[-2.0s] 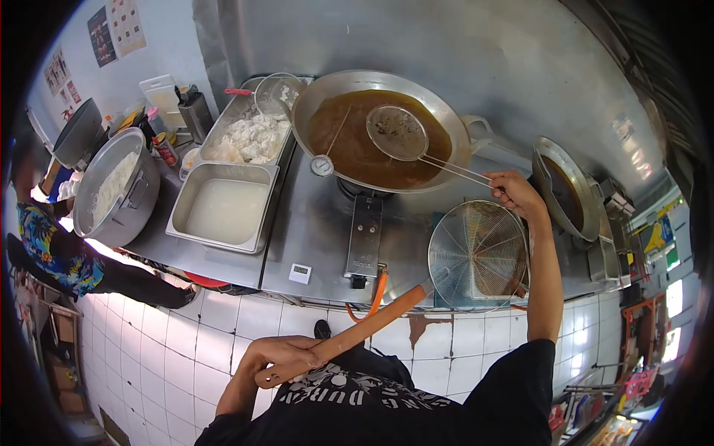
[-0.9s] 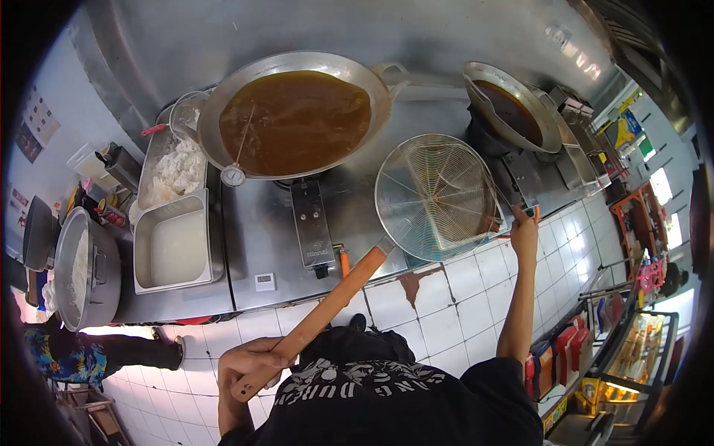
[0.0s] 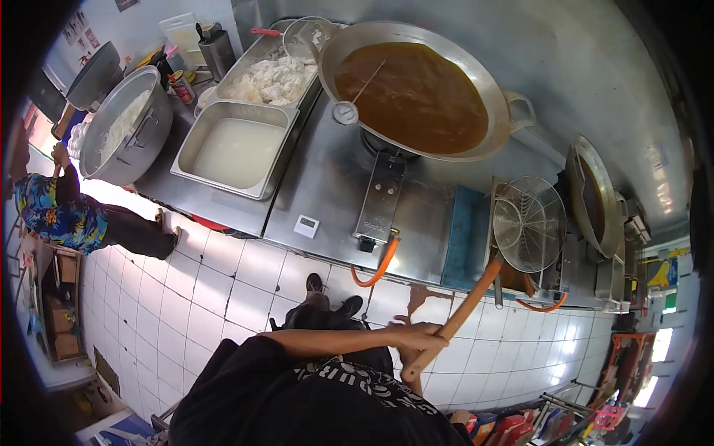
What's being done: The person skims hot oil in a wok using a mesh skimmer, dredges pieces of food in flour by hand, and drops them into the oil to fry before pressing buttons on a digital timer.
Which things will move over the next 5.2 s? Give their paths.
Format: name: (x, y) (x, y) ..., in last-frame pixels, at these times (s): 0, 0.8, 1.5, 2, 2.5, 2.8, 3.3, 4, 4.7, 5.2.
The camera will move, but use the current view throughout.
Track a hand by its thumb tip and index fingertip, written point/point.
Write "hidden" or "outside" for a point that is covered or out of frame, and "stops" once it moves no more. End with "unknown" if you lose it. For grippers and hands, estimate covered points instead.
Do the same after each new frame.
large wire spider strainer with wooden handle: (527, 226) (504, 225) stops
gas burner valve knob: (366, 245) (366, 245) (366, 249) (372, 252) (371, 248) (350, 240) (354, 239) (354, 240) (361, 243) (363, 243)
left hand: (445, 343)/(443, 342) (323, 135)/(326, 108) (205, 231)/(209, 226) (209, 284)/(214, 287) (213, 279)/(218, 282) (219, 291)/(225, 293) (217, 286)/(222, 288) (211, 277)/(217, 281) (215, 290)/(220, 292) (218, 295)/(222, 297)
right hand: (406, 331)/(409, 326) (353, 259)/(368, 260) (370, 249)/(377, 253) (379, 252)/(377, 252) (377, 250)/(373, 251) (346, 240)/(358, 251) (349, 242)/(361, 256) (350, 242)/(361, 257) (360, 243)/(364, 250) (360, 242)/(367, 249)

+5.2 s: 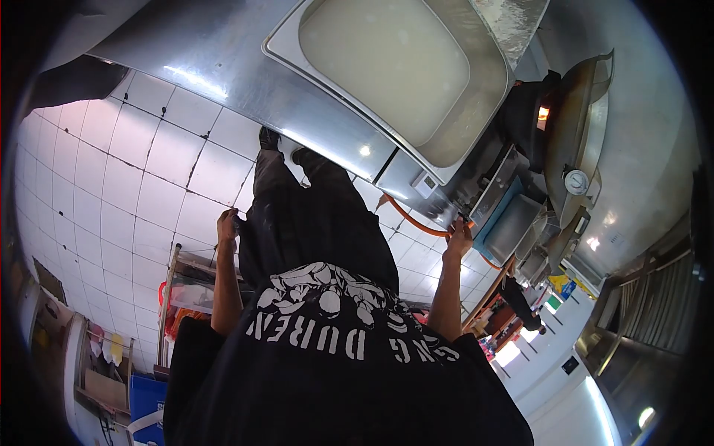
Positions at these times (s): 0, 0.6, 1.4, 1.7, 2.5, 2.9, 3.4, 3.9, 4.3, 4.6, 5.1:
gas burner valve knob: (462, 217) (465, 218) (459, 220) (460, 220) hidden hidden (469, 199) stops
left hand: (234, 209)/(237, 208) (233, 207)/(236, 206) (242, 226)/(245, 227) (234, 220)/(238, 221) (223, 192)/(227, 191) (456, 38)/(439, 34) outside outside outside (535, 12)/(530, 9) (534, 18)/(527, 11)
right hand: (462, 218)/(458, 219) (458, 215)/(460, 219) (462, 220)/(458, 219) (463, 221)/(459, 219) (433, 207)/(427, 211) outside outside outside outside outside (460, 23)/(460, 25)

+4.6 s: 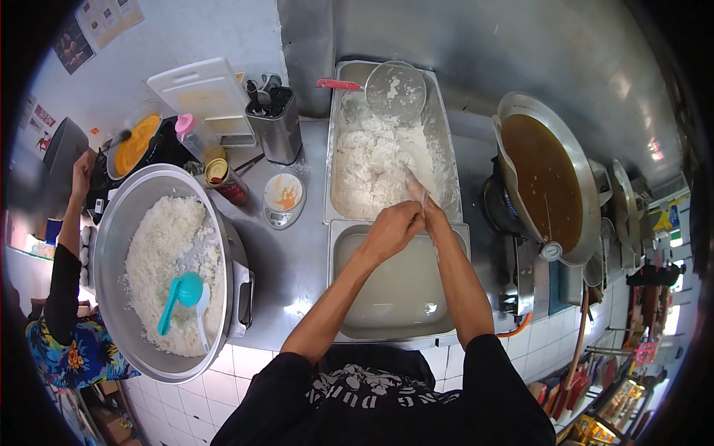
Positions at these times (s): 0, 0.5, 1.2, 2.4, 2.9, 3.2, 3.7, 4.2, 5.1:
flour-coated chicken piece: (388, 184) (388, 184) (376, 174) (390, 181) (395, 183) (399, 184) (391, 190) (416, 186) (396, 200)
left hand: (419, 219)/(416, 216) (420, 229)/(416, 222) (358, 273)/(351, 255) (356, 274)/(353, 260) unknown
right hand: (406, 172)/(399, 175) (415, 196)/(417, 195) (428, 188)/(432, 189) (419, 196)/(421, 194) (409, 193)/(409, 193) (413, 194)/(413, 192) (404, 196)/(407, 197) (419, 177)/(420, 176) (410, 201)/(408, 201)

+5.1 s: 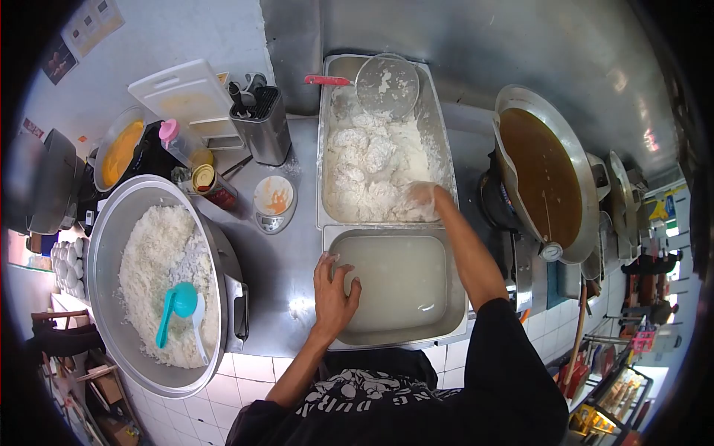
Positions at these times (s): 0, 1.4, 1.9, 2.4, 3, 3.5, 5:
flour-coated chicken piece: (390, 198) (393, 160) (483, 92) (534, 141) (531, 153) stops
right hand: (405, 199)/(403, 198) (412, 167)/(416, 169) (489, 104)/(475, 92) (542, 138)/(542, 135) (551, 72)/(545, 63) (363, 212)/(368, 213) (347, 199)/(347, 191)

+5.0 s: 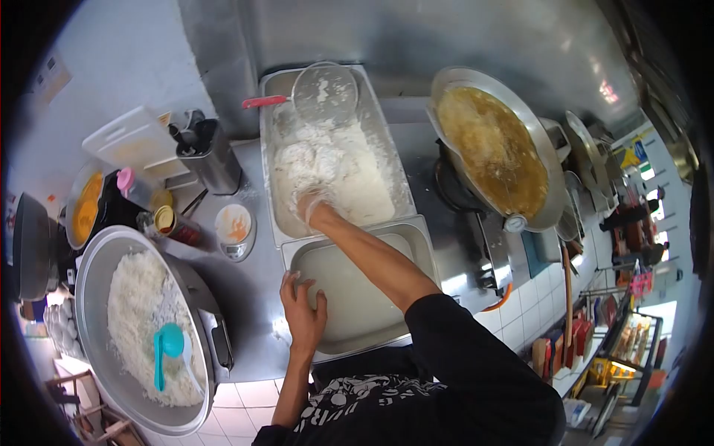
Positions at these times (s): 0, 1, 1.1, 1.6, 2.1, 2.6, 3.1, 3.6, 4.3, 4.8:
flour-coated chicken piece: (306, 190) (337, 179) (330, 194) (329, 182) (330, 155) (488, 72) (528, 175) (524, 179) stops
flour-coated chicken piece: (326, 159) (326, 159) (326, 159) (326, 159) (326, 159) (326, 159) (326, 159) (326, 159) (322, 165) (341, 165)
right hand: (304, 213)/(303, 205) (358, 184)/(359, 183) (356, 201)/(359, 200) (352, 188)/(358, 188) (347, 150)/(352, 148) (495, 79)/(488, 78) (538, 162)/(538, 160) (536, 79)/(538, 68) (330, 181)/(334, 178) (350, 156)/(344, 156)

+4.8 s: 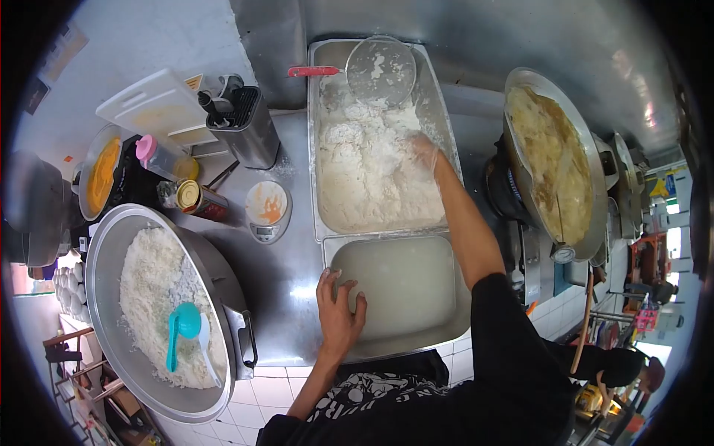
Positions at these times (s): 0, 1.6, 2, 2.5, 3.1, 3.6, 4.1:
flour-coated chicken piece: (390, 151) (354, 178) (382, 164) (390, 108) (587, 134) (573, 151) hidden
right hand: (402, 143)/(395, 141) (348, 177)/(351, 175) (386, 152)/(387, 153) (402, 92)/(405, 90) (591, 115)/(589, 116) (590, 128)/(589, 126) (479, 84)/(472, 80)

